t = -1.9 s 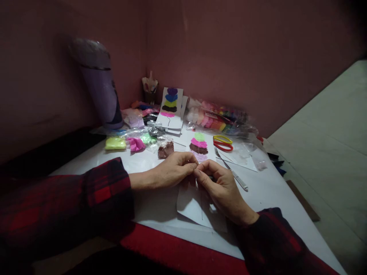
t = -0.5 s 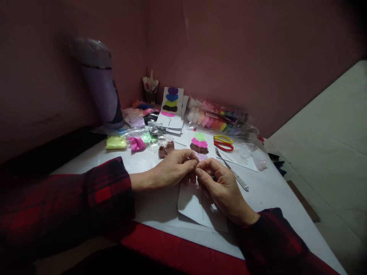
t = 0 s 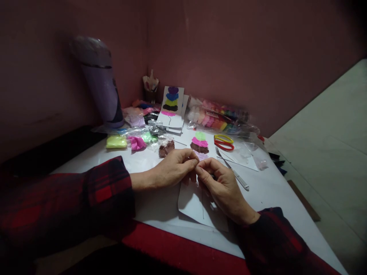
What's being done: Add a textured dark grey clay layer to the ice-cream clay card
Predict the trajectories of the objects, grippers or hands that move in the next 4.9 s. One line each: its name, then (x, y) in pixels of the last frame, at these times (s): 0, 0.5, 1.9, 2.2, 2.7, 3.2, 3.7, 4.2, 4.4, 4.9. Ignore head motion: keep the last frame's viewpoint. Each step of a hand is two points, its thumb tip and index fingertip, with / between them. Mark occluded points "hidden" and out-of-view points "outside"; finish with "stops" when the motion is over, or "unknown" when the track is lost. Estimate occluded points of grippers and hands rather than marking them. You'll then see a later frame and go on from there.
left hand: (200, 162)/(199, 168) (199, 161)/(198, 167) (206, 162)/(195, 163) (208, 162)/(194, 165) (209, 158)/(196, 167) (206, 161)/(195, 167) (207, 161)/(195, 169) (208, 164)/(207, 168) (204, 154)/(197, 158) (202, 155)/(194, 164)
right hand: (195, 166)/(198, 174) (195, 167)/(197, 175) (195, 169)/(196, 176) (197, 167)/(198, 172) (196, 167)/(197, 175) (198, 166)/(197, 171) (199, 167)/(196, 170) (209, 164)/(208, 170) (203, 164)/(202, 170) (202, 166)/(200, 170)

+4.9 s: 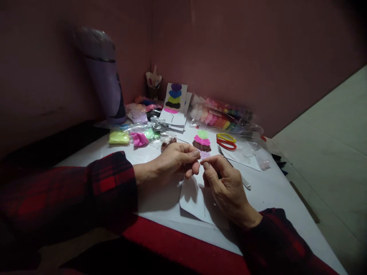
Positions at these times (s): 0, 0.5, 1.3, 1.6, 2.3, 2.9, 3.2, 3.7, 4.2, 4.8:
left hand: (206, 152)/(197, 160) (205, 158)/(196, 163) (210, 155)/(200, 162) (207, 155)/(200, 161) (210, 159)/(206, 162) (210, 160)/(214, 158) (204, 150)/(202, 153) (205, 154)/(202, 160) (207, 157)/(202, 161) (210, 160)/(209, 163)
right hand: (205, 163)/(203, 167) (204, 163)/(202, 168) (202, 165)/(199, 166) (204, 164)/(200, 164) (206, 162)/(205, 168) (210, 158)/(210, 163) (204, 159)/(200, 160) (205, 159)/(205, 163) (204, 162)/(201, 166) (214, 161)/(211, 166)

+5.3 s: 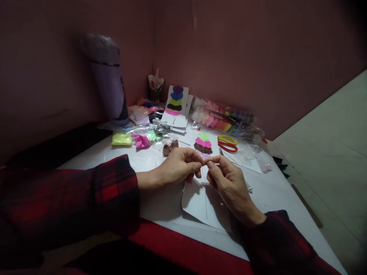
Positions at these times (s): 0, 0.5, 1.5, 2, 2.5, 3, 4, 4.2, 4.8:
dark grey clay piece: hidden hidden (219, 162) (212, 160) (199, 170) (199, 171) (197, 164) stops
left hand: (206, 165)/(203, 165) (205, 167)/(204, 168) (201, 166)/(205, 168) (201, 161)/(197, 160) (200, 155)/(194, 160) (200, 155)/(194, 158) (193, 149)/(193, 156) stops
right hand: (207, 161)/(206, 168) (206, 161)/(205, 169) (211, 161)/(211, 157) (210, 160)/(208, 152) (201, 169)/(199, 169) (201, 168)/(199, 168) (200, 162)/(197, 160) stops

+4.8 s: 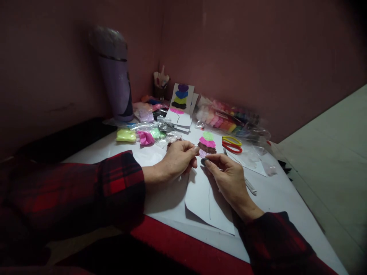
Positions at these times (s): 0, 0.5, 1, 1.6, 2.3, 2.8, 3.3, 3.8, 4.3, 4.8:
dark grey clay piece: (204, 162) (201, 169) (202, 172) (203, 172) (203, 174) (203, 172) (205, 168) (205, 167) (219, 184) (217, 186)
right hand: (206, 160)/(204, 158) (205, 166)/(203, 166) (205, 168)/(204, 169) (206, 169)/(204, 169) (205, 170)/(204, 171) (206, 169)/(206, 170) (207, 166)/(207, 166) (205, 167)/(205, 166) (219, 181)/(220, 181) (217, 184)/(217, 183)

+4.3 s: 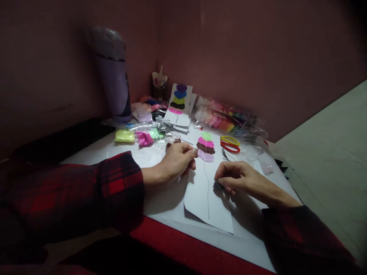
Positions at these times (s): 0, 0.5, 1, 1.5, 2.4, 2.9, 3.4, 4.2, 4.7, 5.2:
dark grey clay piece: (217, 184) (215, 186) (219, 177) (215, 173) (222, 176) (222, 174) (220, 177) (226, 175) (224, 179) (221, 165)
right hand: (217, 181)/(218, 181) (215, 183)/(216, 183) (219, 173)/(221, 173) (215, 169)/(217, 170) (223, 173)/(223, 174) (222, 173)/(223, 173) (222, 175)/(222, 174) (226, 174)/(227, 174) (226, 177)/(226, 176) (222, 164)/(224, 165)

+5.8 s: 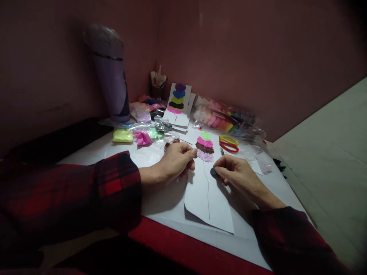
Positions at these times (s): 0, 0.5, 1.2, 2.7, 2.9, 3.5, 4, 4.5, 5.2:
dark grey clay piece: (214, 172) (216, 169) (216, 164) (208, 162) (208, 162) (208, 160) (209, 160) (208, 162) (205, 160)
left hand: (195, 151)/(196, 158) (195, 151)/(195, 158) (196, 151)/(196, 158) (210, 168)/(208, 161) (210, 164)/(207, 161) (210, 157)/(205, 159) (215, 163)/(206, 154) (215, 153)/(209, 163) (215, 164)/(210, 159)
right hand: (215, 169)/(216, 170) (217, 166)/(220, 166) (216, 162)/(219, 164) (211, 159)/(213, 159) (211, 160)/(211, 162) (209, 163)/(211, 162) (214, 162)/(210, 158) (210, 166)/(210, 162) (214, 164)/(209, 158)

